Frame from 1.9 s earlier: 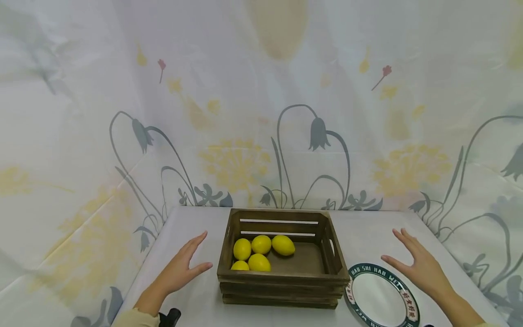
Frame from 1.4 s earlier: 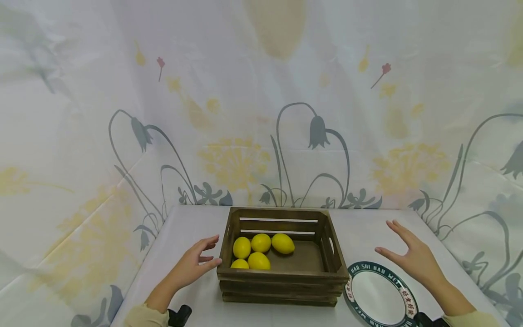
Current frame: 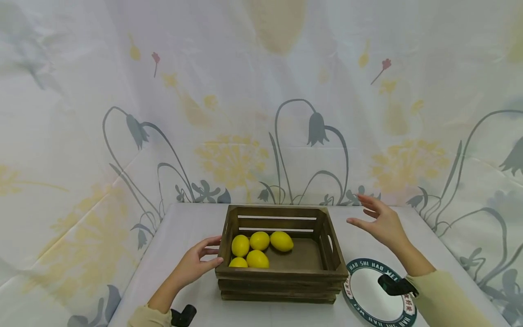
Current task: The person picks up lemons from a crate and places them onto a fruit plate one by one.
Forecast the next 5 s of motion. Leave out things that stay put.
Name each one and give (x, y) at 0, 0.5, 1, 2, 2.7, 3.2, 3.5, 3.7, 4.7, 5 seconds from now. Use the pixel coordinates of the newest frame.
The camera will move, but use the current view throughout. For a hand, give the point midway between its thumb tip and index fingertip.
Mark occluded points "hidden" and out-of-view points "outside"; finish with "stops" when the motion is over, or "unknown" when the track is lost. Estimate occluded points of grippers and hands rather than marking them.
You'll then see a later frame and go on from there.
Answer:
right hand: (354, 207) (341, 203) (330, 201) (307, 199) (293, 205) (285, 214) (282, 219) (281, 227) (281, 245) (280, 248)

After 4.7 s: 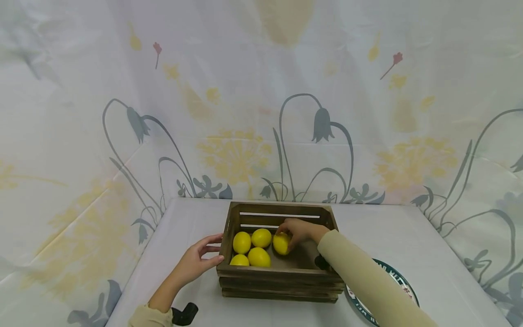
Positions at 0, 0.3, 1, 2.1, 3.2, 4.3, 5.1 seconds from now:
yellow lemon: (282, 243) (280, 244) (282, 245) (266, 224) (280, 201) (303, 199) (324, 204)
right hand: (283, 242) (282, 246) (282, 248) (268, 226) (283, 203) (306, 202) (328, 207)

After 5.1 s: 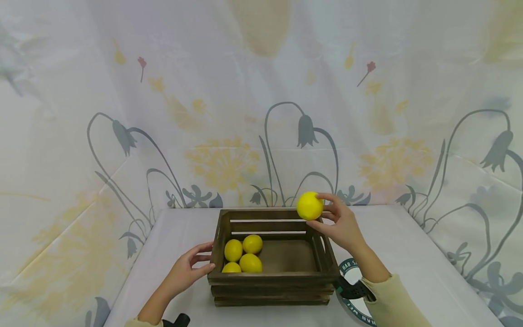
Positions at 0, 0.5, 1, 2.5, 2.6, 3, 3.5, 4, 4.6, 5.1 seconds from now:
yellow lemon: (310, 206) (326, 209) (340, 212) (358, 236) (358, 238) (359, 241) (359, 248) (357, 255) (355, 264) (355, 267)
right hand: (314, 209) (330, 212) (343, 215) (360, 237) (360, 238) (360, 242) (360, 249) (358, 256) (356, 265) (355, 268)

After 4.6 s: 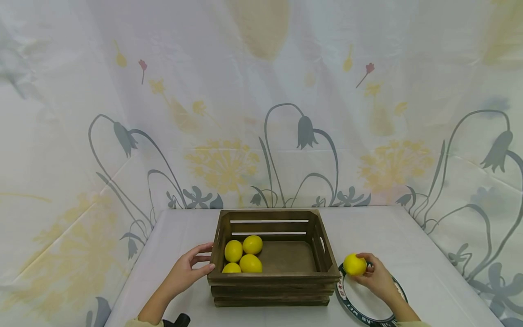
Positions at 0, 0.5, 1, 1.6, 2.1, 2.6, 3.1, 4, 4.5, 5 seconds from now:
yellow lemon: (355, 265) (355, 268) (355, 269) (357, 272) (363, 271) stops
right hand: (356, 266) (355, 268) (357, 269) (362, 264) (365, 257) (366, 250) (366, 242) (362, 228) (357, 220) (349, 213)

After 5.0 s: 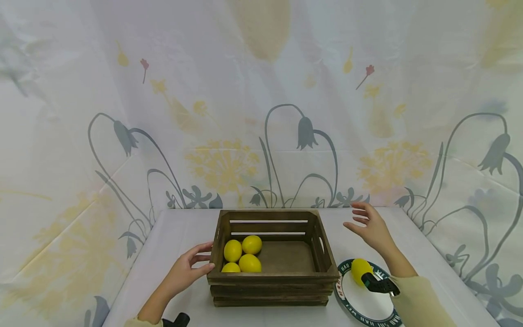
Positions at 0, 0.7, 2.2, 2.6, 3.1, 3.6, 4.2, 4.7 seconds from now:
right hand: (348, 213) (338, 205) (304, 196) (295, 198) (282, 203) (273, 208) (267, 216) (266, 226)

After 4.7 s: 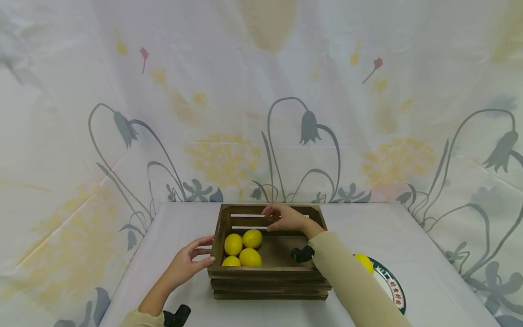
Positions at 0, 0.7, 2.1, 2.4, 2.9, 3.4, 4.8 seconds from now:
yellow lemon: (253, 239) (253, 239) (261, 243) (257, 239) (248, 235) (251, 216) (269, 191)
right hand: (267, 220) (260, 236) (261, 244) (256, 240) (248, 234) (251, 214) (272, 191)

